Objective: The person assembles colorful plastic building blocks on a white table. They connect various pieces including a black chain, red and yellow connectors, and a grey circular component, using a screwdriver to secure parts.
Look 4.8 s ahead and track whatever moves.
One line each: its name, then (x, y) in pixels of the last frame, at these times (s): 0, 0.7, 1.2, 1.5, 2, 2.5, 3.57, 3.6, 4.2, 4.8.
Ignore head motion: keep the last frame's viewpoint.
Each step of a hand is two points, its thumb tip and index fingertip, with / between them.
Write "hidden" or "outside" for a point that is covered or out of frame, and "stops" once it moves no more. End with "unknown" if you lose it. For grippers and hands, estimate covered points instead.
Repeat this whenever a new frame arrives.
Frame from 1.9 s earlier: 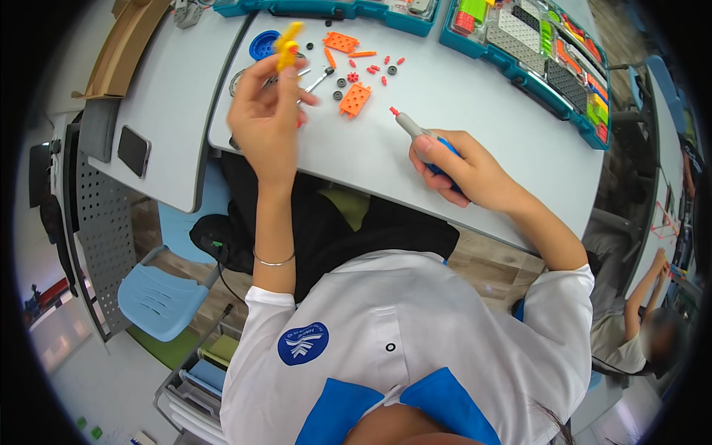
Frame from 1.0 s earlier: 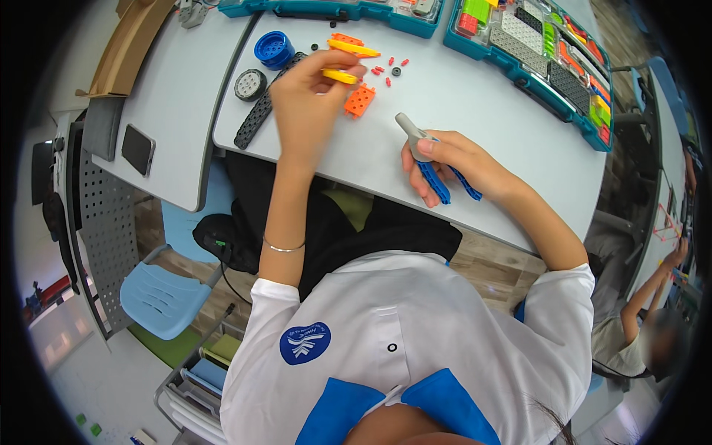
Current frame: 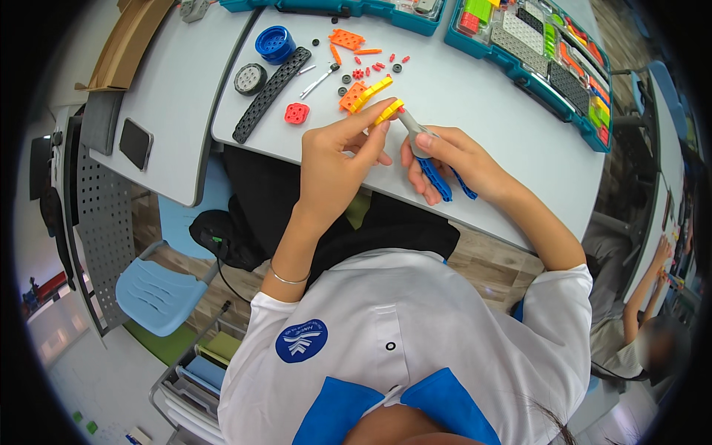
grey pliers with blue handles: (424, 147) (423, 148) (427, 147) (418, 149) (420, 145) (424, 152) (440, 133) (440, 133) (459, 185) (446, 187)
yellow angled beam: (388, 111) (388, 118) (258, 65) (338, 92) (369, 101) (325, 59) (346, 97) (349, 99) (334, 132) (373, 167)
yellow angled beam: (372, 92) (362, 103) (368, 93) (371, 87) (399, 93) (358, 51) (377, 78) (378, 79) (362, 113) (413, 156)
left hand: (385, 128)/(391, 102) (382, 134)/(388, 109) (261, 72)/(268, 67) (357, 99)/(360, 83) (392, 108)/(392, 107) (351, 64)/(355, 66) (342, 88)/(369, 95) (343, 91)/(371, 99) (326, 127)/(354, 140) (371, 163)/(400, 172)
right hand: (417, 131)/(410, 167) (413, 136)/(415, 172) (417, 130)/(425, 173) (407, 137)/(420, 175) (408, 131)/(419, 171) (425, 132)/(408, 177) (444, 112)/(420, 154) (445, 114)/(420, 155) (419, 192)/(429, 177) (412, 197)/(414, 169)

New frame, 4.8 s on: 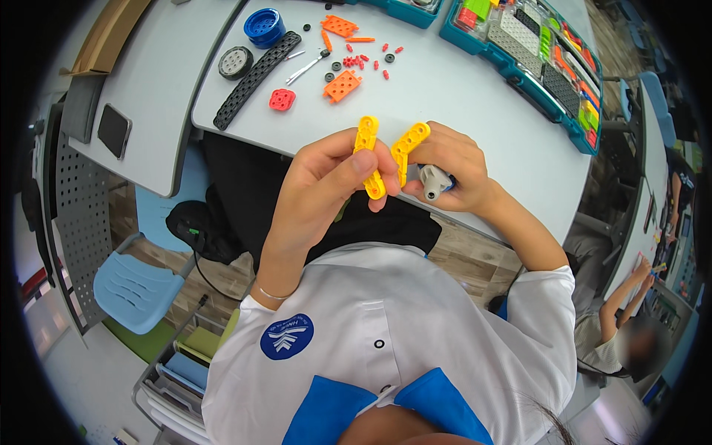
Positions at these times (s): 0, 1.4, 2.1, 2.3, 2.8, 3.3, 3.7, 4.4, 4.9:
grey pliers with blue handles: (436, 181) (441, 156) (444, 122) (444, 121) (445, 124) (470, 110) (436, 65) (275, 81) (374, 87)
yellow angled beam: (367, 157) (375, 123) (274, 75) (263, 79) (262, 87) stops
yellow angled beam: (405, 148) (411, 141) (422, 111) (422, 111) (418, 115) (447, 94) (400, 62) hidden hidden
short orange rod: hidden (395, 157) (405, 141) (405, 141) (407, 141) (339, 107) (258, 96) (227, 98) (296, 56)
left hand: (364, 153)/(391, 164) (386, 136)/(396, 135) (287, 76)/(271, 64) (273, 84)/(256, 76) (360, 134)/(358, 113) (324, 113)/(328, 109) (262, 101)/(256, 87) (236, 103)/(228, 95) (286, 67)/(282, 56)
right hand: (399, 190)/(404, 161) (404, 159)/(402, 136) (419, 131)/(410, 130) (420, 130)/(408, 129) (419, 132)/(408, 128) (447, 106)/(435, 104) (415, 74)/(418, 59) (289, 93)/(272, 68) (372, 99)/(359, 69)

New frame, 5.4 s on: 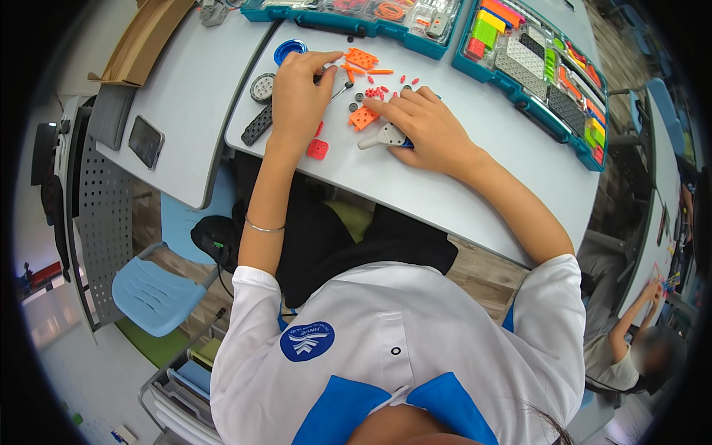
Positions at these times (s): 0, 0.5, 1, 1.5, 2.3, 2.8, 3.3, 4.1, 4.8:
grey pliers with blue handles: (393, 137) (401, 132) (414, 133) (455, 88) stops
orange perforated plate: (364, 117) (378, 123) (362, 127) (286, 125) (281, 149) (382, 140) (362, 127) (344, 129) (347, 109)
long black perforated strip: (259, 125) (259, 125) (259, 125) (259, 125) (259, 125) (259, 125) (259, 125) (290, 100) (407, 157)
left hand: (334, 68)/(339, 55) (368, 141)/(369, 121) (352, 142)/(353, 128) (284, 137)/(280, 124) (276, 162)/(269, 149) (371, 146)/(368, 127) (296, 126)/(287, 110) (272, 133)/(258, 120) (359, 188)/(346, 156)
right hand: (392, 145)/(369, 107) (399, 141)/(388, 114) (398, 137)/(397, 109) (442, 94)/(455, 71) (393, 441)/outside (391, 150)/(377, 122) (376, 141)/(369, 116) (365, 163)/(339, 140) (372, 144)/(351, 115)

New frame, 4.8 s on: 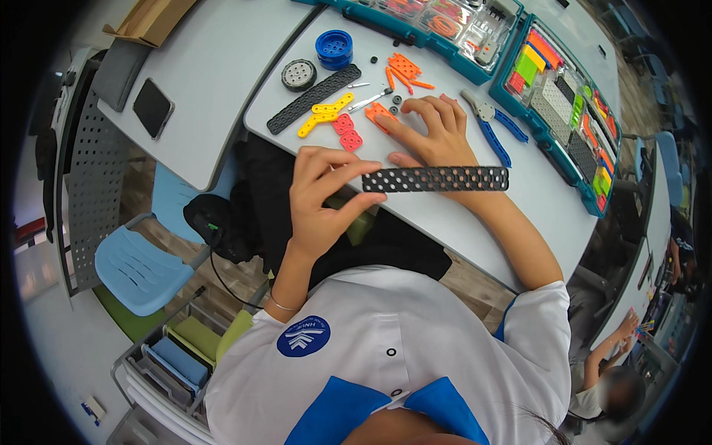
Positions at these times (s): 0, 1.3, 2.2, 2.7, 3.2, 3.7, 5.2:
long black perforated strip: (436, 179) (420, 161) (421, 162) (420, 161) (421, 159) (422, 161) (430, 163)
red square connector block: (350, 140) (394, 163) (397, 163) (399, 163) (412, 167) (410, 167) (416, 164)
left hand: (380, 199)/(375, 165) (394, 177)/(391, 150) (394, 173)/(392, 142) (393, 174)/(396, 144) (391, 165)/(385, 136) (356, 105)/(351, 102) (403, 173)/(408, 163)
right hand: (396, 155)/(382, 122) (422, 174)/(420, 151) unknown

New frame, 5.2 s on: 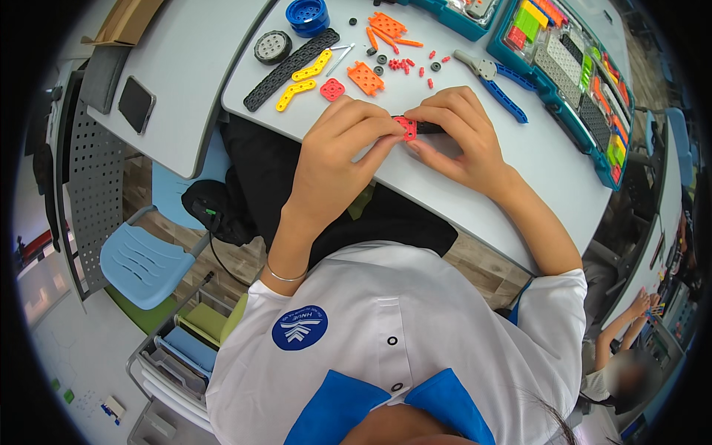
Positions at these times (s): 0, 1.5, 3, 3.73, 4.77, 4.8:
long black perforated strip: (424, 127) (403, 124) stops
left hand: (393, 140)/(397, 128) (400, 126)/(391, 114) (399, 136)/(400, 129) (406, 128)/(403, 124) (406, 146)/(404, 121) (407, 147)/(405, 121)

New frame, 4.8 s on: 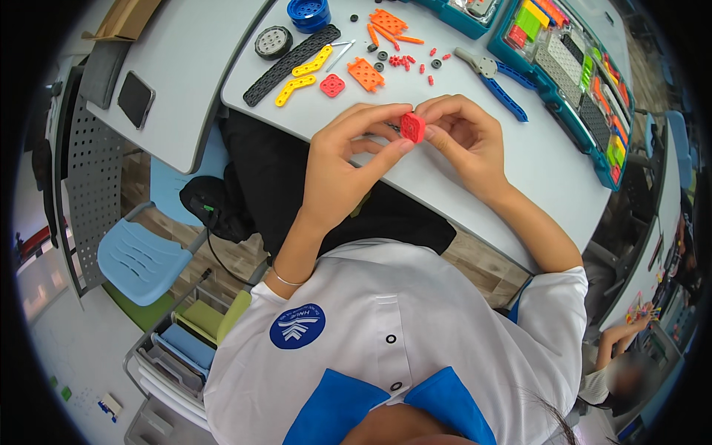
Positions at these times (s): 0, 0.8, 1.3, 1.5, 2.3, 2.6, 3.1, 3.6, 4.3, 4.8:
red square connector block: (413, 127) (389, 122) (407, 135) (413, 140) (424, 147) (387, 109) (392, 106) (402, 113) (419, 122) (380, 112)
thin metal shaft: hidden hidden hidden hidden hidden hidden hidden hidden (429, 114) (408, 118)
small red pin: (429, 80) (428, 77) (411, 117) hidden hidden hidden hidden hidden hidden hidden
small red pin: (422, 68) (422, 68) (422, 68) (422, 68) (422, 68) (422, 68) (419, 87) hidden hidden hidden
left hand: (406, 139)/(404, 113) (383, 124)/(388, 104) (401, 141)/(400, 116) (404, 145)/(400, 128) (413, 146)/(389, 134) (383, 115)/(378, 95) (383, 107)/(381, 99) (390, 113)/(397, 106) (400, 122)/(411, 110) (361, 121)/(354, 88)
right hand: (422, 136)/(420, 119) (437, 83)/(438, 73) (419, 119)/(410, 112) (417, 131)/(410, 125) (426, 135)/(417, 142) (438, 76)/(428, 61) (424, 93)/(424, 84) (420, 119)/(419, 110) (429, 128)/(433, 117) (427, 120)/(432, 105)

